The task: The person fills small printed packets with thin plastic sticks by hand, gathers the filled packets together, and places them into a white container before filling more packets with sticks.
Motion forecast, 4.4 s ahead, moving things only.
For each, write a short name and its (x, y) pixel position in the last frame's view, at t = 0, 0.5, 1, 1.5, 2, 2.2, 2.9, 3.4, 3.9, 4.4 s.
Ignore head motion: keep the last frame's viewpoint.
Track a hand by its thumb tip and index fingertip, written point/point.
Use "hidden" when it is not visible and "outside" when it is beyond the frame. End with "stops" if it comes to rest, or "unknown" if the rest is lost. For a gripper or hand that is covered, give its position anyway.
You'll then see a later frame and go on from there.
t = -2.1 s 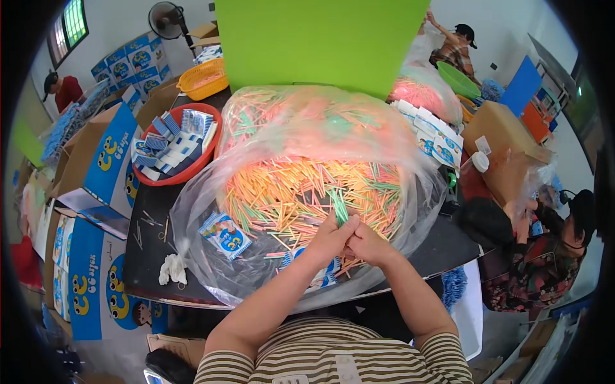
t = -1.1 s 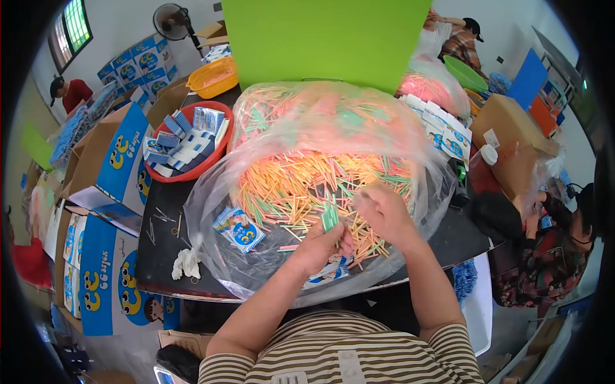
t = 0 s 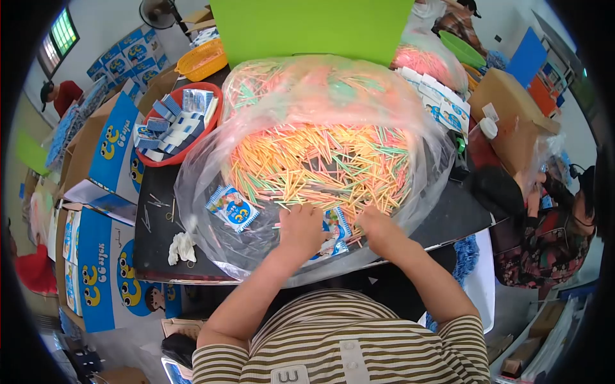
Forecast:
small blue printed packet: (327, 233) (324, 233) (326, 228) (321, 231) (320, 232) (319, 233) (250, 214) (234, 211) stops
bunch of green plastic sticks: hidden hidden (368, 200) (356, 191) (336, 209) (327, 214) hidden hidden hidden hidden
bunch of mixed-color plastic sticks: hidden hidden hidden hidden hidden hidden hidden hidden (376, 158) (325, 187)
left hand: (326, 232)/(319, 211) (318, 220)/(318, 217) (324, 216)/(318, 213) (322, 221)/(320, 224) (322, 221)/(322, 221) (324, 227)/(326, 224) (271, 220)/(261, 205) (292, 228)/(286, 210) (345, 204)/(335, 178) (318, 169)/(331, 170)
right hand: (368, 226)/(364, 222) (350, 224)/(344, 220) (376, 201)/(372, 196) (369, 193)/(363, 186) (354, 213)/(344, 205) (345, 226)/(337, 215) (292, 218)/(285, 186) (407, 154)/(404, 144) (380, 171)/(380, 162) (332, 193)/(332, 185)

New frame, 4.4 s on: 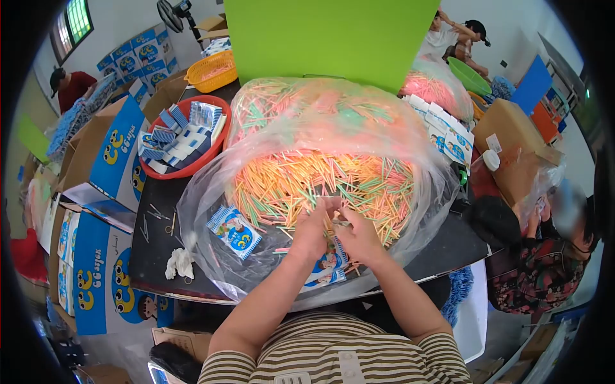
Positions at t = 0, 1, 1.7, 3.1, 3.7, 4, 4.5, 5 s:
bunch of mixed-color plastic sticks: (329, 217) (315, 218) (327, 244) hidden (361, 239) (347, 248) (351, 253) hidden
left hand: (323, 199)/(336, 200) (324, 220)/(333, 227) (337, 249)/(332, 262) (326, 250)/(322, 248) (323, 248)/(323, 253) (324, 252)/(324, 254) (325, 263)/(329, 261) (318, 263)/(324, 251)
right hand: (335, 224)/(336, 216) (343, 224)/(353, 189) (367, 208)/(373, 189) (346, 255)/(342, 247) (372, 238)/(370, 234) (363, 247)/(360, 243) (368, 252)/(364, 246) (343, 254)/(337, 232)

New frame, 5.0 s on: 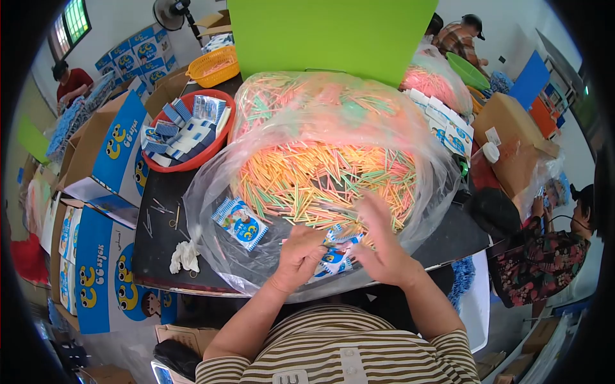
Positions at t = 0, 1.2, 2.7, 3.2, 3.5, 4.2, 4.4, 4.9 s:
small blue printed packet: (336, 252) (254, 228) stops
bunch of yellow and orange plastic sticks: hidden hidden (342, 213) (348, 219) (348, 224) (347, 238) (347, 239) (350, 243)
left hand: (328, 250)/(333, 238) (326, 276)/(333, 256) (343, 206)/(355, 207) (357, 221)/(366, 219) (362, 257)/(367, 251) (333, 245)/(327, 237) (327, 242)/(323, 238) (335, 240)/(331, 241)
right hand: (353, 240)/(347, 217) (366, 231)/(357, 225) (351, 229)/(353, 228) (357, 246)/(363, 207) (356, 256)/(349, 240) (359, 247)/(356, 243) (350, 255)/(347, 252) (366, 247)/(361, 241)

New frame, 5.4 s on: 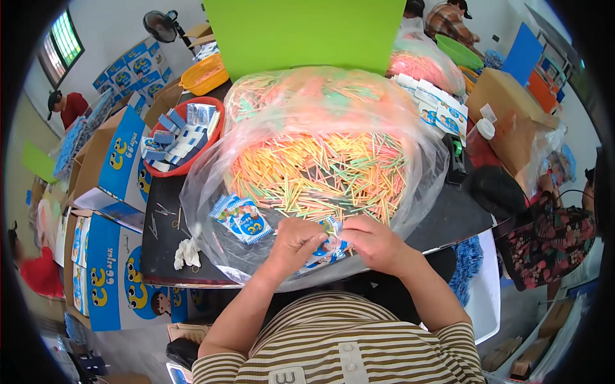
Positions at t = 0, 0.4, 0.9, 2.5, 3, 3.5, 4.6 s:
small blue printed packet: (327, 241) (313, 242) (245, 217) stops
left hand: (326, 237)/(326, 238) (319, 248)/(320, 231) (250, 222)/(243, 220) (317, 264)/(317, 236) (316, 260)/(325, 241) (322, 263)/(329, 243) (366, 250)/(367, 242)
right hand: (351, 235)/(343, 232) (351, 243)/(349, 211) (297, 314)/(291, 299) (362, 265)/(356, 222) (410, 209)/(408, 208) (399, 177)/(398, 177) (418, 180)/(418, 178)

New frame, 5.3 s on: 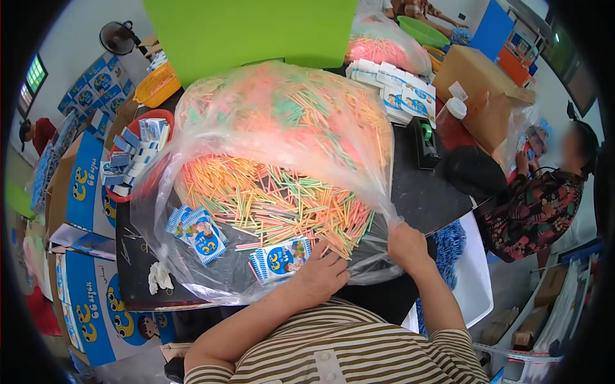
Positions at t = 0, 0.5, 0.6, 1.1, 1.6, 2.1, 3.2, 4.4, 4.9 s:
large clear plastic bag of sticks: (274, 171) (283, 165) (287, 167) (289, 173) (277, 174) stops
bunch of pink and orange plastic sticks: hidden hidden hidden hidden hidden hidden (286, 201) (277, 213) hidden
left hand: (339, 280)/(340, 278) (346, 267)/(349, 261) (346, 268)/(350, 262) (300, 267)/(288, 237) (299, 270)/(286, 239) (298, 265)/(283, 235) (275, 189)/(288, 190) (279, 204)/(288, 203) (301, 262)/(307, 246)
right hand: (394, 236)/(395, 234) (396, 197)/(401, 176) (366, 203)/(362, 193) (342, 252)/(349, 247) (322, 217)/(320, 211) (324, 225)/(322, 210) (301, 212)/(303, 209) (292, 237)/(296, 230) (289, 258)/(290, 247)

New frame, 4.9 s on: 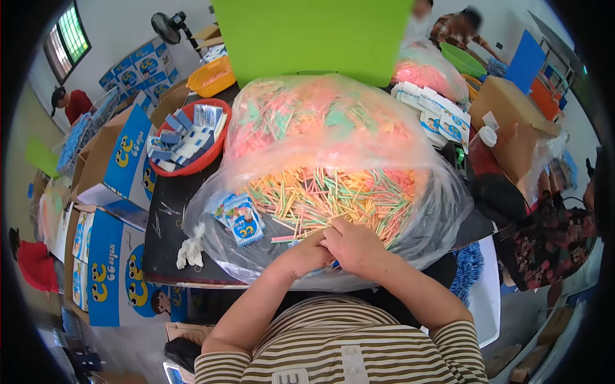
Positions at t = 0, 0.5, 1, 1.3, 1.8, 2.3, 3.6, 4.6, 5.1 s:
small blue printed packet: (328, 251) (328, 251) (325, 245) (321, 245) (320, 245) (322, 245) (337, 234) (343, 231) (327, 241)
left hand: (338, 254)/(346, 241) (324, 248)/(320, 232) (317, 235)/(315, 233) (313, 227)/(312, 225) (320, 230)/(315, 230) (322, 233)/(321, 235) (334, 229)/(341, 222) (335, 230)/(341, 222) (330, 248)/(331, 228)
right hand: (330, 247)/(331, 238) (347, 238)/(347, 235) (337, 243)/(331, 238) (354, 224)/(348, 222) (358, 219)/(354, 213) (356, 220)/(354, 214) (345, 203)/(331, 194) (358, 201)/(341, 177) (345, 242)/(338, 230)

